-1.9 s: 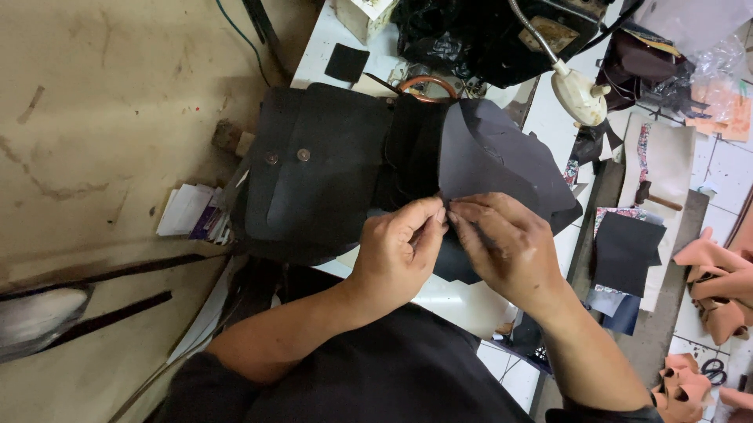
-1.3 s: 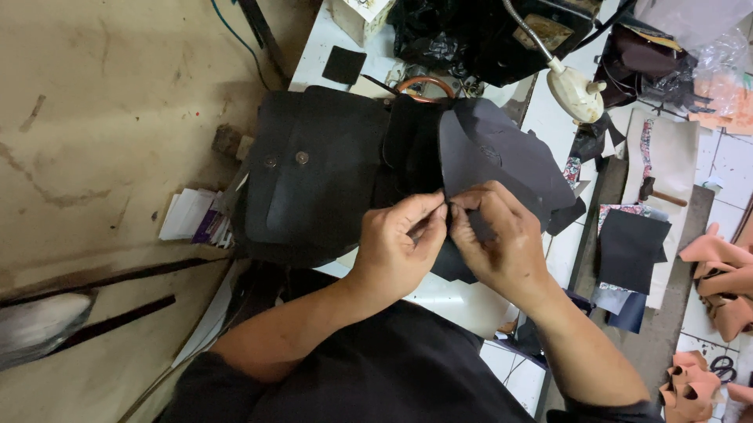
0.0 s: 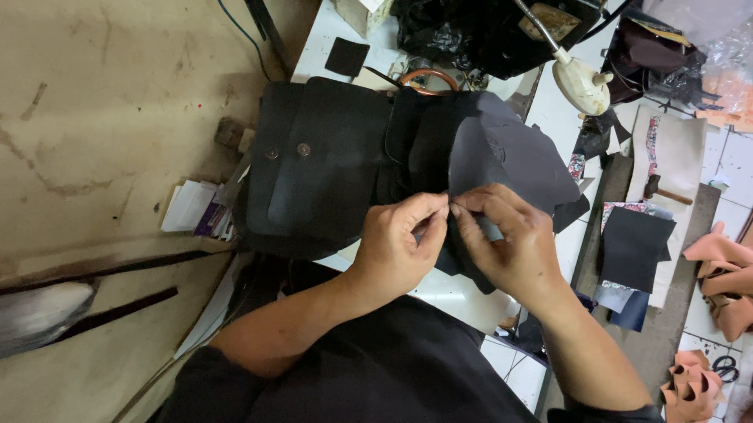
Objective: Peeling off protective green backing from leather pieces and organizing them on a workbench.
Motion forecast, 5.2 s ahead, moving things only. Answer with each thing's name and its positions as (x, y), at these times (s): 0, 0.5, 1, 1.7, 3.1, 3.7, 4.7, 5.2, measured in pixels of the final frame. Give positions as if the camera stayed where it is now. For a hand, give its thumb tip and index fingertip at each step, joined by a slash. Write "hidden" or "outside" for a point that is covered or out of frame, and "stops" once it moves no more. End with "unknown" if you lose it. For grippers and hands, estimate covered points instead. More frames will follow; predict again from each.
black leather flap with metal snap: (482, 174) (476, 217) (507, 194) (489, 150) (472, 147) (470, 147) (482, 148) (487, 148)
left hand: (440, 213)/(449, 204) (435, 205)/(442, 195) (404, 131)/(419, 97) (479, 225)/(484, 154) (454, 229)/(460, 214) (454, 233)/(460, 218) (445, 227)/(451, 219) (443, 224)/(447, 221)
right hand: (457, 209)/(455, 209) (472, 197)/(467, 190) (582, 190)/(600, 204) (506, 185)/(503, 158) (466, 229)/(457, 217) (465, 229)/(456, 220) (463, 226)/(457, 220) (456, 225)/(451, 218)

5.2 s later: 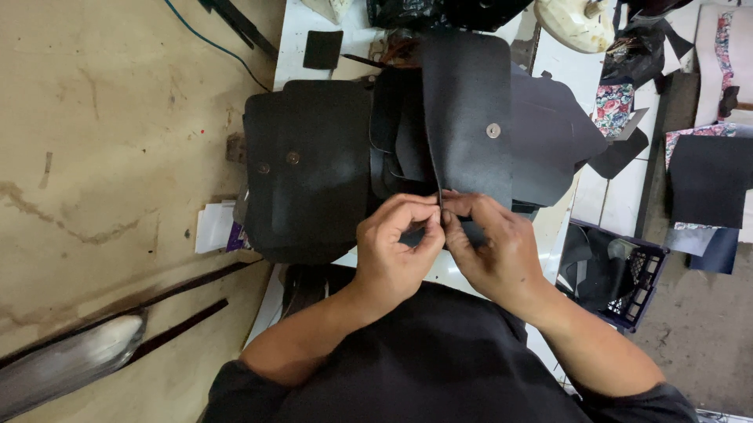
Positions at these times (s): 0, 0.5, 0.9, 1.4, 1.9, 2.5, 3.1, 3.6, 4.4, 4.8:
black leather flap with metal snap: (467, 123) (454, 128) (447, 131) (453, 133) (465, 126) (455, 134) (468, 147) (483, 146) (494, 139) (492, 140)
left hand: (433, 215)/(437, 211) (438, 186)/(411, 151) (397, 132)/(396, 147) (435, 177)/(427, 114) (432, 193)/(445, 141) (420, 181)/(419, 166) (409, 185)/(410, 175) (411, 192)/(416, 186) (422, 197)/(421, 224) (429, 201)/(430, 220)
right hand: (449, 213)/(441, 207) (436, 225)/(434, 216) (466, 224)/(463, 202) (448, 149)/(446, 120) (450, 149)/(445, 132) (433, 179)/(424, 175) (422, 180)/(420, 177) (423, 187)/(422, 180) (429, 214)/(443, 205) (452, 212)/(439, 199)

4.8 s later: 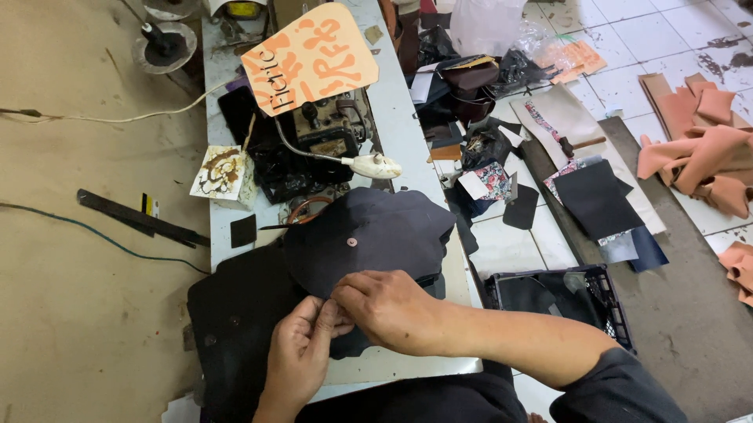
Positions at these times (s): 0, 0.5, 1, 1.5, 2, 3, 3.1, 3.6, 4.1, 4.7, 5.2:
black leather flap with metal snap: (359, 247) (363, 248) (360, 249) (353, 255) (347, 256) (351, 262) (352, 262) (352, 263) (344, 265) (332, 271) (342, 260)
left hand: (334, 305)/(347, 319) (344, 307)/(340, 329) (347, 309)/(348, 327) (353, 296)/(357, 314) (344, 297)/(353, 308) (346, 316)/(347, 327) (348, 315)/(350, 327) (345, 312)/(349, 325) (355, 309)/(359, 326) (355, 318)/(352, 334) (356, 305)/(355, 321)
right hand: (354, 306)/(339, 301) (345, 301)/(344, 304) (348, 304)/(348, 304) (351, 296)/(350, 301) (351, 292)/(354, 301) (349, 318)/(339, 302) (350, 307)/(342, 301) (359, 308)/(352, 307) (368, 302)/(369, 299) (362, 287)/(346, 280) (354, 294)/(352, 297)

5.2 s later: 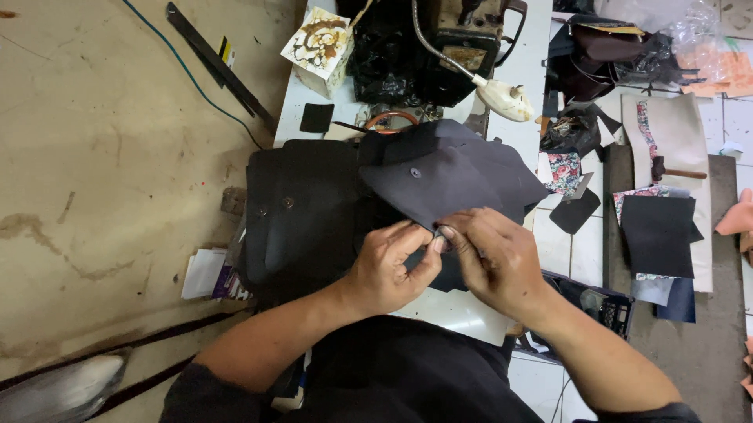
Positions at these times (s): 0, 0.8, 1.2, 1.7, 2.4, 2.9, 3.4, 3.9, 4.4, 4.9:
black leather flap with metal snap: (441, 188) (431, 186) (403, 214) (406, 190) (404, 179) (428, 164) (418, 154) (418, 191) (427, 214) (468, 200)
leather piece with green strip: hidden hidden hidden hidden (395, 204) (395, 180) (379, 184) (372, 210) (395, 217) (384, 209)
left hand: (437, 240)/(428, 255) (443, 229)/(422, 254) (444, 268)/(418, 291) (436, 231)/(415, 261) (432, 215)/(404, 198) (403, 218)/(387, 236) (393, 203)/(371, 147) (350, 179)/(359, 149) (403, 213)/(398, 192) (349, 188)/(362, 202)
right hand: (440, 228)/(436, 231) (446, 219)/(438, 218) (454, 209)/(446, 219) (436, 219)/(421, 216) (427, 216)/(423, 210) (449, 181)/(445, 179) (419, 198)/(426, 202) (422, 207)/(433, 212) (415, 192)/(408, 182) (503, 171)/(493, 195)

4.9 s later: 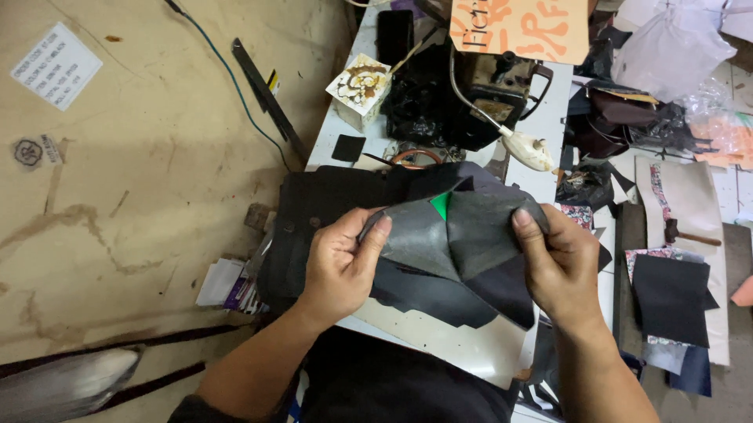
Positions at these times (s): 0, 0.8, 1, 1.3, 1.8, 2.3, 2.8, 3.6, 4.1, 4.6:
black leather flap with metal snap: (492, 239) (474, 247) (479, 249) (470, 239) (463, 234) (518, 227) (456, 215) (457, 228) (522, 251) (458, 245)
leather piece with green strip: (414, 239) (431, 268) (433, 273) (435, 276) (430, 273) (437, 252) (440, 250) (436, 287) (443, 289) (409, 238)
left hand: (384, 216)/(393, 230) (422, 231)/(411, 243) (422, 240)/(409, 257) (428, 245)/(419, 263) (425, 235)/(429, 214) (414, 221)/(433, 219) (429, 258)/(436, 230) (443, 262)/(434, 254) (425, 270)/(413, 276) (409, 246)/(419, 227)
right hand: (525, 216)/(514, 237) (475, 227)/(464, 237) (500, 224)/(484, 239) (468, 251)/(466, 233) (452, 258)/(441, 244) (566, 201)/(550, 197) (462, 287)/(475, 224) (474, 271)/(444, 248) (570, 218)/(554, 210) (504, 340)/(450, 262)

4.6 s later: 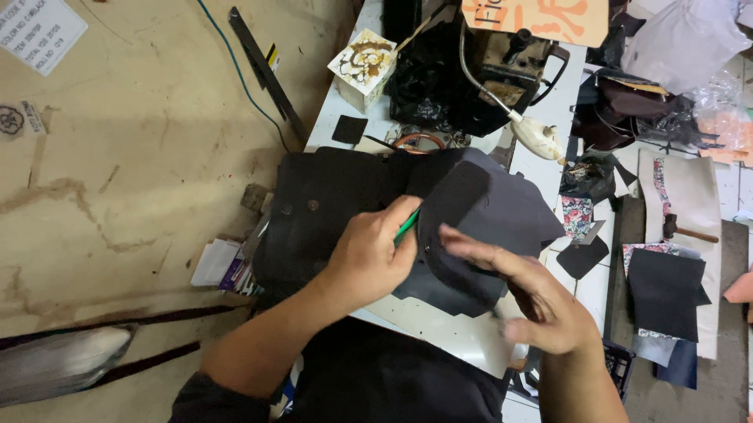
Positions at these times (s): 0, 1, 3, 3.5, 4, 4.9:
black leather flap with metal snap: (461, 233) (497, 265) (498, 268) (519, 258) (334, 166) (344, 222)
leather piece with green strip: (411, 223) (412, 284) (392, 271) (153, 267) (128, 322) (658, 386)
left hand: (410, 232)/(421, 212) (433, 254)/(417, 261) (341, 230)/(345, 240) (47, 280)/(56, 273) (21, 356)/(28, 350) (402, 285)/(404, 254)
right hand: (507, 332)/(453, 250) (503, 242)/(485, 251) (582, 243)/(573, 248) (569, 238)/(577, 219) (386, 259)/(355, 226) (707, 413)/(715, 395)

